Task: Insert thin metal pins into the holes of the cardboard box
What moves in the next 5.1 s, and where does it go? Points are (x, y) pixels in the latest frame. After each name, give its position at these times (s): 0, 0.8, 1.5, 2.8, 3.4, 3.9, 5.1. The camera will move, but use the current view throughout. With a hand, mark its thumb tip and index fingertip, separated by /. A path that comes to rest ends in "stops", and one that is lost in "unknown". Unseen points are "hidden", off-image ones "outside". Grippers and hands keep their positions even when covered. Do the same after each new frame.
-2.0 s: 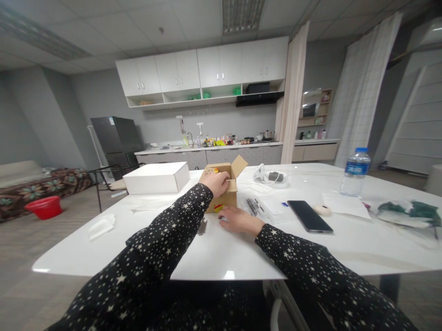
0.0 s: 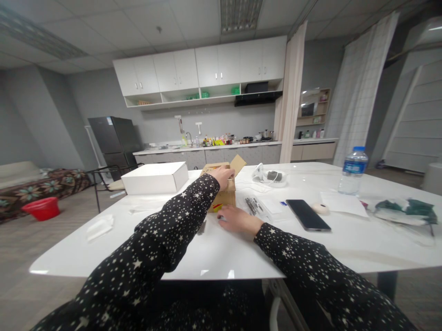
left hand: (225, 179)/(232, 179) (225, 176)/(231, 173) (221, 170)/(229, 167) (201, 216)/(208, 213) (203, 230)/(209, 230) (207, 232)/(212, 233) (205, 228)/(206, 228)

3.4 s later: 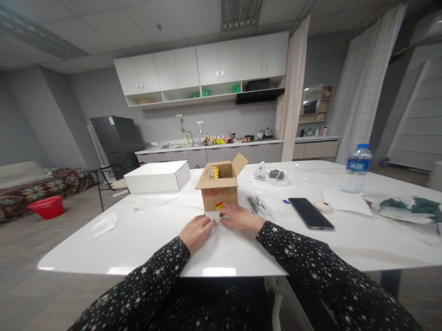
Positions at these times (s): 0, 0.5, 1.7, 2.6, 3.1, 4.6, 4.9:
left hand: (210, 228)/(215, 227) (213, 230)/(218, 231) (211, 226)/(212, 226) (232, 177)/(233, 175) (232, 177)/(237, 177) stops

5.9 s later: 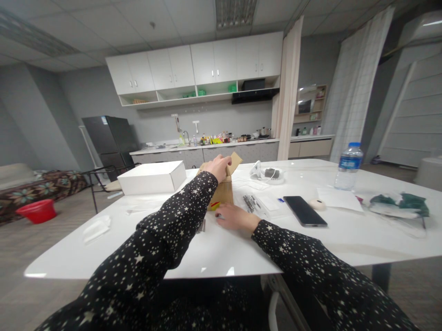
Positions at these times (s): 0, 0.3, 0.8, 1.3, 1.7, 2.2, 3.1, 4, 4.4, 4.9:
thin metal pin: hidden (228, 167) (222, 176) hidden hidden hidden hidden hidden hidden hidden
left hand: (223, 169)/(230, 166) (220, 163)/(230, 158) (219, 169)/(225, 167) (204, 213)/(211, 210) (206, 226)/(215, 224) (204, 232)/(213, 230) (221, 194)/(224, 193) (230, 177)/(236, 177) (230, 176)/(235, 177) (226, 176)/(232, 178)

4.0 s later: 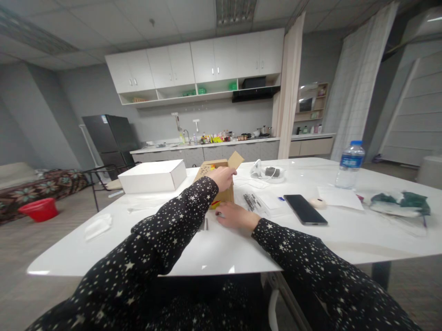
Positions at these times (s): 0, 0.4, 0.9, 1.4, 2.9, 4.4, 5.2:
thin metal pin: hidden hidden hidden hidden (230, 172) (220, 174) hidden
left hand: (230, 175)/(236, 176) (230, 175)/(235, 176) (226, 175)/(232, 177) (227, 177)/(233, 177) (226, 173)/(232, 172) (215, 175)/(225, 168) (207, 228)/(217, 225)

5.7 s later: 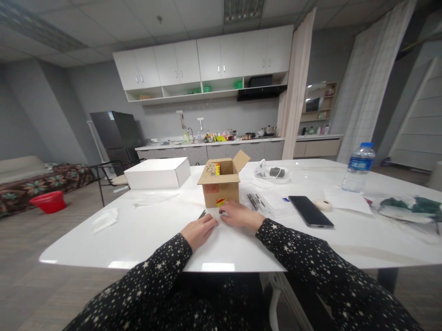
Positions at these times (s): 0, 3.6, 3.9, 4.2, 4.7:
left hand: (211, 227)/(218, 226) (212, 198)/(210, 193) (200, 199)/(198, 194) (189, 197)/(189, 197) (178, 209)/(183, 208)

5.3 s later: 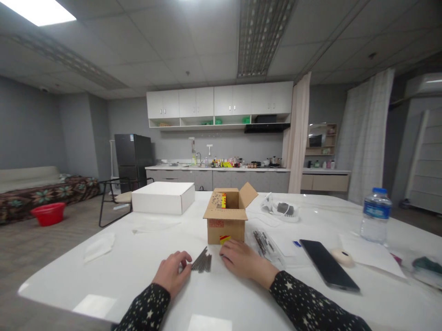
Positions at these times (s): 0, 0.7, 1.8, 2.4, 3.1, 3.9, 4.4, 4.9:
thin metal pin: hidden (206, 252) (212, 251) (213, 254) (205, 249) (215, 245) (213, 247) (212, 247)
left hand: (186, 264)/(191, 264) (193, 258)/(195, 262) (203, 253)/(200, 259) (203, 257)/(201, 262) (201, 234)/(199, 236) (214, 234)/(211, 233) (216, 233)/(213, 233) (211, 234)/(210, 243)
right hand: (225, 258)/(224, 260) (230, 255)/(229, 257) (240, 254)/(240, 255) stops

